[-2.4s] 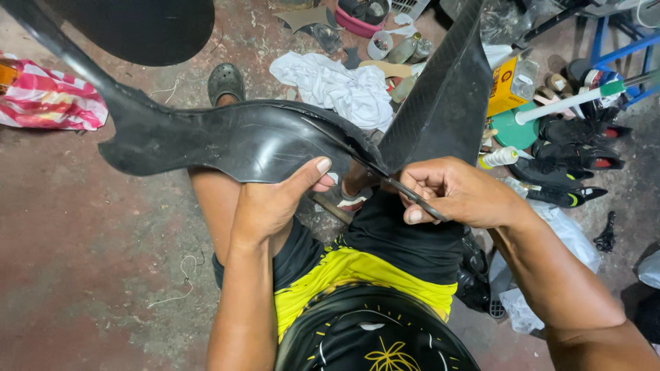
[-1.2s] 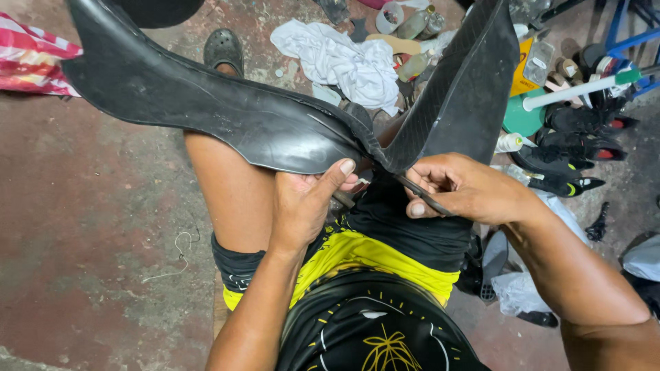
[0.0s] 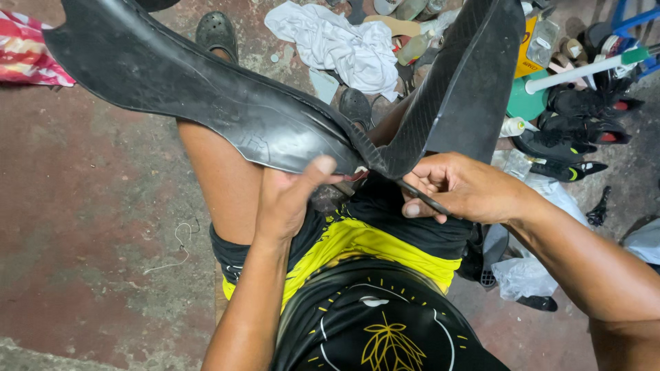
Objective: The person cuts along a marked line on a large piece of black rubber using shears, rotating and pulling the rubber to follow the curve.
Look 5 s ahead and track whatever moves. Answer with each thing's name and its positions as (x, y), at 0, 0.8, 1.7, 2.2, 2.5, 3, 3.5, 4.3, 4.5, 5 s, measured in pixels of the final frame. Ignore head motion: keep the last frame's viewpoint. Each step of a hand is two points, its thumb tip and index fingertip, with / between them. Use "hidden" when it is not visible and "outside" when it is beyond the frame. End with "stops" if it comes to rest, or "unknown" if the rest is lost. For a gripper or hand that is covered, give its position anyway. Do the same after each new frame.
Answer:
dark metal shears: (394, 179) (391, 188) (388, 189) (377, 183) (379, 184) (370, 177) (380, 183) (371, 182) (362, 179) (371, 179)
left hand: (328, 160)/(324, 140) (305, 154)/(299, 129) (306, 154)/(304, 134) (302, 149)/(298, 130) (301, 152)/(295, 129) (306, 151)/(303, 135) (292, 149)/(297, 132) (299, 150)/(297, 130) stops
right hand: (405, 216)/(432, 207) (395, 218)/(422, 209) (392, 217)/(412, 216) (384, 212)/(400, 201) (390, 218)/(411, 218) (375, 212)/(373, 190) (386, 216)/(398, 214) (377, 221)/(392, 208) (368, 219)/(362, 190) (374, 215)/(378, 202)

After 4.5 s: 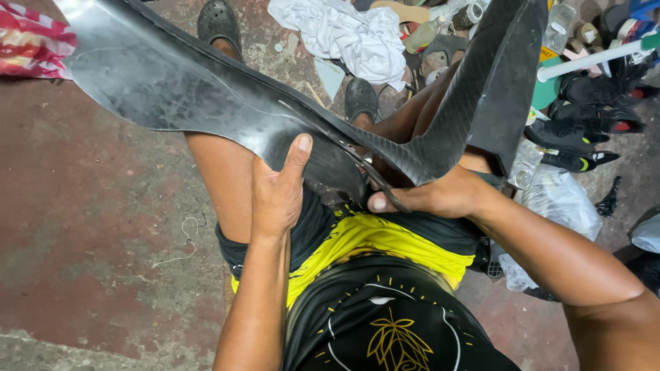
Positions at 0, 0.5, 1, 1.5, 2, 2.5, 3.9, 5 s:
left hand: (304, 139)/(301, 119) (304, 138)/(300, 114) (304, 136)/(305, 125) (289, 138)/(290, 118) (299, 137)/(300, 121) (303, 140)/(308, 131) (295, 141)/(305, 126) (301, 145)/(307, 122)
right hand: (372, 208)/(366, 178) (379, 203)/(382, 190) (367, 195)/(369, 175) (381, 203)/(383, 190) (371, 192)/(352, 165) (377, 197)/(361, 181) (374, 205)/(353, 173) (386, 180)/(368, 153)

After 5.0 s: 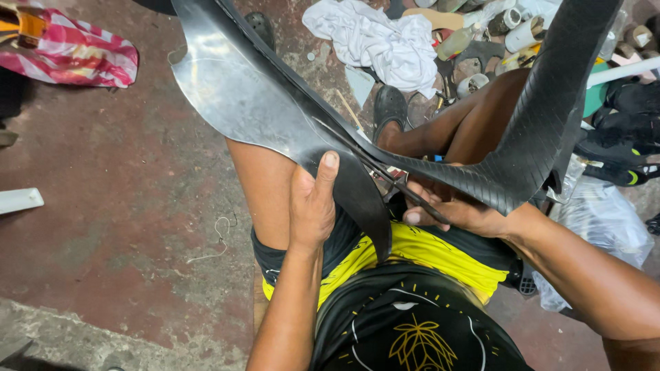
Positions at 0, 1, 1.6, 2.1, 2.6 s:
dark metal shears: (392, 180) (388, 184) (386, 186) (384, 190) (380, 192)
left hand: (329, 155)/(334, 133) (323, 153)/(333, 134) (327, 154)/(340, 141) (318, 151)/(335, 147) (313, 150)/(330, 136)
right hand: (410, 190)/(392, 162) (418, 198)/(385, 175) (394, 219)/(376, 180) (398, 222)/(385, 189) (391, 224)/(393, 210)

